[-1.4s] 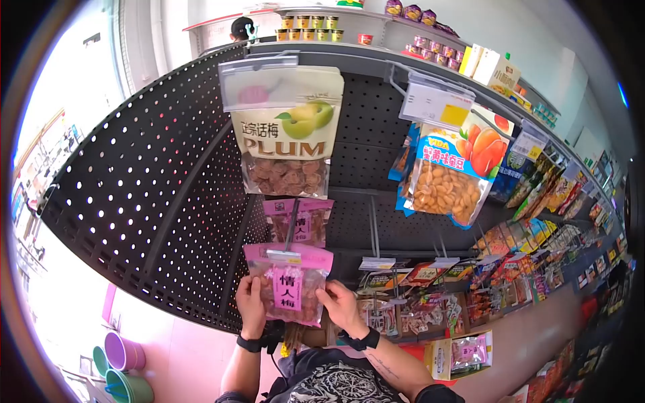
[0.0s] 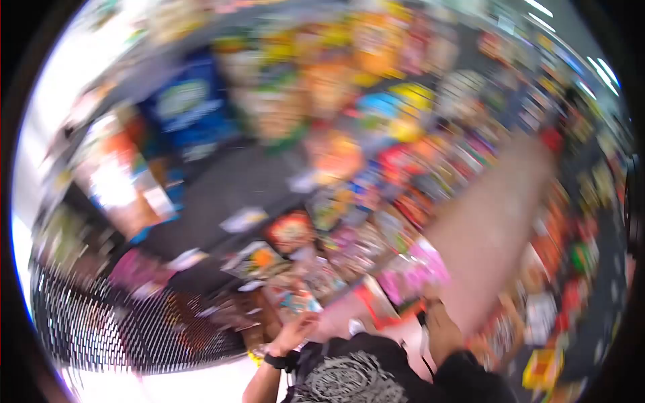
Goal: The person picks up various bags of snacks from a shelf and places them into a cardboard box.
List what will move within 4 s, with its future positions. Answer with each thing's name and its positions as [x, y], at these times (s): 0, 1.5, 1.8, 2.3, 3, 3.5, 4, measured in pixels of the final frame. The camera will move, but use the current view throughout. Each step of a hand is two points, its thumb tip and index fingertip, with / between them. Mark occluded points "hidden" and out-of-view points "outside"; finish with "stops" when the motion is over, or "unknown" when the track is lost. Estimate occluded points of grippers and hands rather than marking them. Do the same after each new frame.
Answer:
pink bag of dried plums: [139, 272] [148, 320] [148, 324] [244, 319] [415, 274] stops
left hand: [316, 326]/[318, 317] [132, 326]/[135, 330] [135, 337]/[137, 334] [223, 327]/[227, 323] outside [550, 400]/[548, 396] [549, 396]/[531, 398]
right hand: [421, 279]/[429, 273] [155, 323]/[157, 311] [159, 331]/[160, 318] [266, 331]/[267, 328] [430, 281]/[429, 283] [420, 280]/[419, 282] [417, 288]/[419, 287]

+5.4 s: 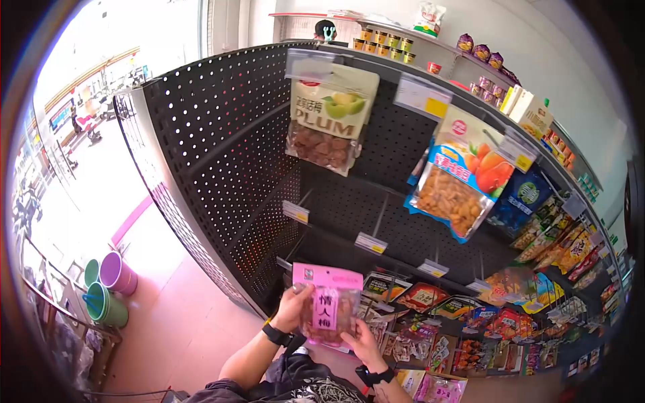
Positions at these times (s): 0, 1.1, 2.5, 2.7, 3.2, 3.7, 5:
pink bag of dried plums: [441, 389] [441, 389] [445, 391] [441, 392] [446, 387] [405, 349] [307, 245]
pink bag of dried plums: [328, 304] [308, 247] [321, 201] stops
left hand: [311, 287]/[317, 288] [288, 220]/[293, 218] [342, 280]/[343, 278] [386, 333]/[386, 332] [406, 350]/[405, 349] [397, 338]/[399, 339] [291, 217]/[294, 220]
right hand: [344, 332]/[348, 321] [317, 277]/[327, 267] [415, 401]/[418, 400] [433, 402]/outside [444, 392]/[445, 394] [423, 361]/[426, 358] [315, 283]/[329, 269]

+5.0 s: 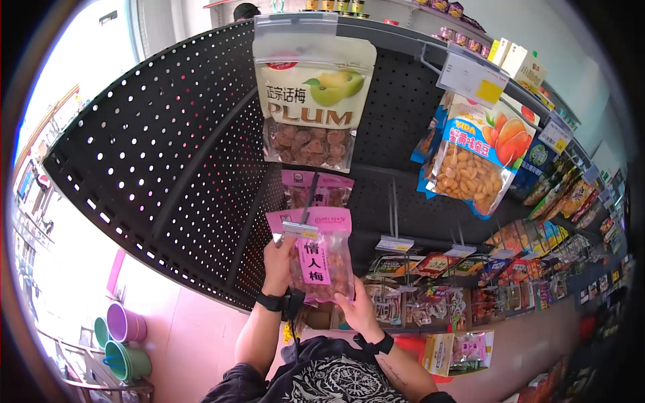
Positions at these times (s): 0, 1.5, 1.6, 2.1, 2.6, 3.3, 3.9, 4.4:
pink bag of dried plums: [316, 255] [317, 201] stops
pink bag of dried plums: [470, 348] [483, 345] [493, 343] [462, 343] [350, 308] [321, 261] [363, 236] [375, 241]
left hand: [291, 233]/[295, 234] [406, 355]/[403, 354] [407, 354]/[404, 353] [415, 324]/[416, 314] [296, 254]/[299, 250] [291, 232]/[292, 226] [284, 229]/[285, 225] [283, 230]/[284, 225]
right hand: [338, 294]/[348, 274] [471, 351]/[472, 353] [482, 350]/[483, 351] [441, 339]/[440, 331] [342, 306]/[350, 295] [342, 284]/[345, 273] [340, 278]/[343, 265] [342, 279]/[346, 266]

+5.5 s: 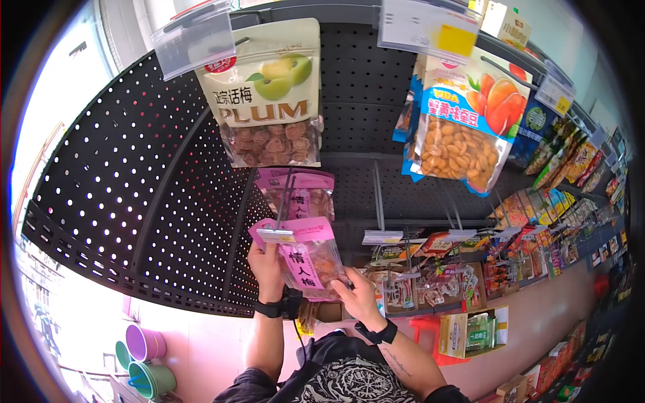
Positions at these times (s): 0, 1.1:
pink bag of dried plums: [304, 259] [291, 214]
left hand: [271, 236]/[273, 230] [259, 215]/[256, 200]

